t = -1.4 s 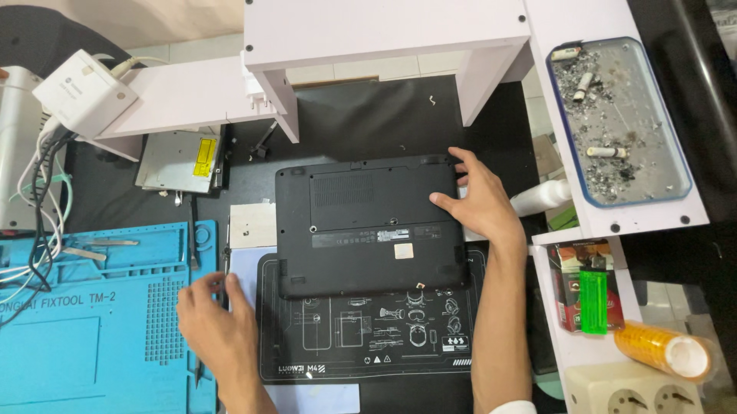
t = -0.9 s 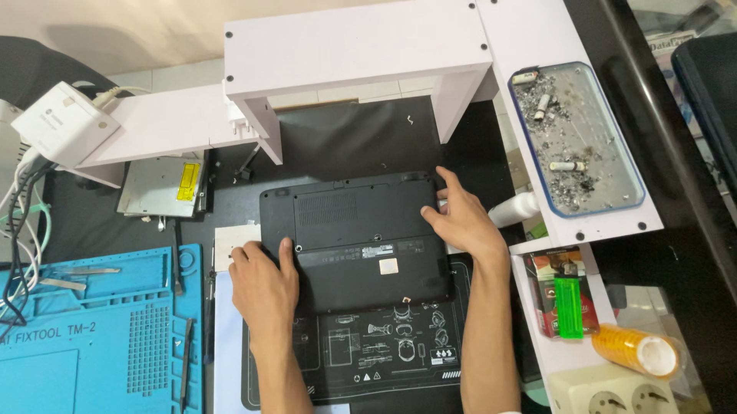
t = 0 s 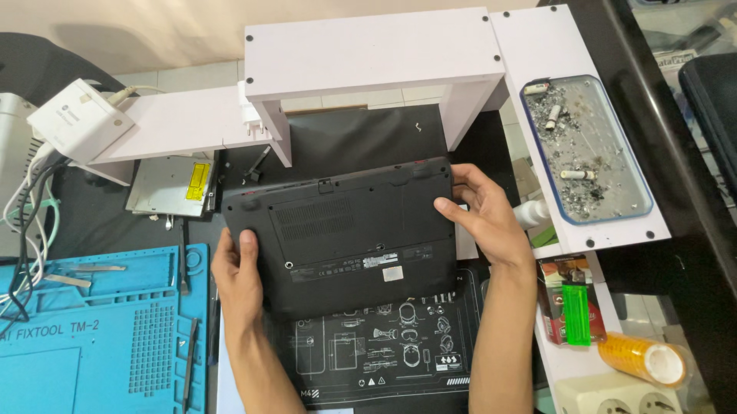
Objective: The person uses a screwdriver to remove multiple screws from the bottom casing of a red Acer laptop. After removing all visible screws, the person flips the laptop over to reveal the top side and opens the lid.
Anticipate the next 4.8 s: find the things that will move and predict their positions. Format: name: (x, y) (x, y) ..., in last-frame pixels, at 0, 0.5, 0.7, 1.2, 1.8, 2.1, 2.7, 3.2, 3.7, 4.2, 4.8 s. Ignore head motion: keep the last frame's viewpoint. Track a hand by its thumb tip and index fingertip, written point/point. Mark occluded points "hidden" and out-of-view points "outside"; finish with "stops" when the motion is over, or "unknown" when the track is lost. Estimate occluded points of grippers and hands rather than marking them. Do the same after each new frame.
red Acer laptop: (340, 239) (330, 230) (332, 245) (342, 276) (349, 291) (326, 285) (328, 343) (369, 278) (352, 277) (355, 270) (359, 266)
left hand: (248, 230)/(253, 220) (232, 274)/(226, 249) (239, 284)/(231, 262) (246, 320)/(234, 299) (257, 356)/(241, 332) (216, 358)/(212, 329) (221, 308)/(229, 286) (283, 342)/(290, 316) (244, 290)/(258, 273) (262, 251)/(261, 240) (300, 254)/(264, 246)
right hand: (434, 206)/(437, 176) (443, 214)/(454, 184) (442, 221)/(449, 195) (462, 280)/(465, 251) (447, 274)/(434, 239) (432, 315)/(424, 253) (404, 326)/(380, 306) (432, 280)/(419, 259) (450, 275)/(445, 253) (438, 271)/(446, 254) (438, 275)/(446, 257)

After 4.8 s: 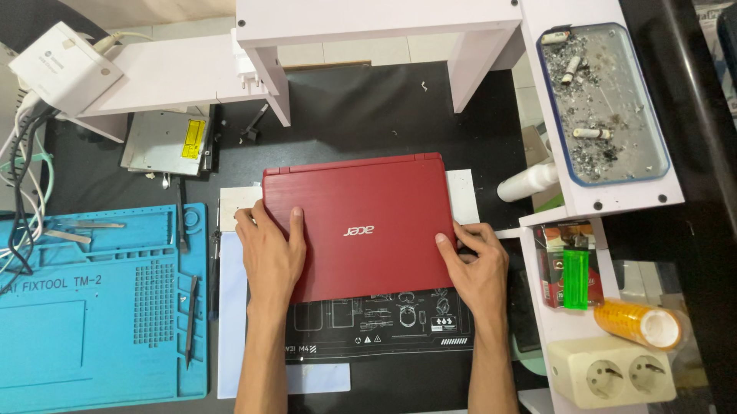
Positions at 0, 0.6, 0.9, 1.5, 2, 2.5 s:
red Acer laptop: (359, 227) (360, 226) (361, 230) (361, 227) (357, 230) (354, 203)
left hand: (299, 213)/(263, 205) (339, 308)/(307, 235) (336, 306)/(282, 244) (308, 291)/(272, 247) (261, 213)/(242, 197) (224, 113)/(223, 116)
right hand: (440, 237)/(449, 219) (452, 237)/(455, 220) (455, 239)/(457, 224) (483, 232)/(458, 229) (409, 251)/(412, 225) (408, 252)/(411, 227)

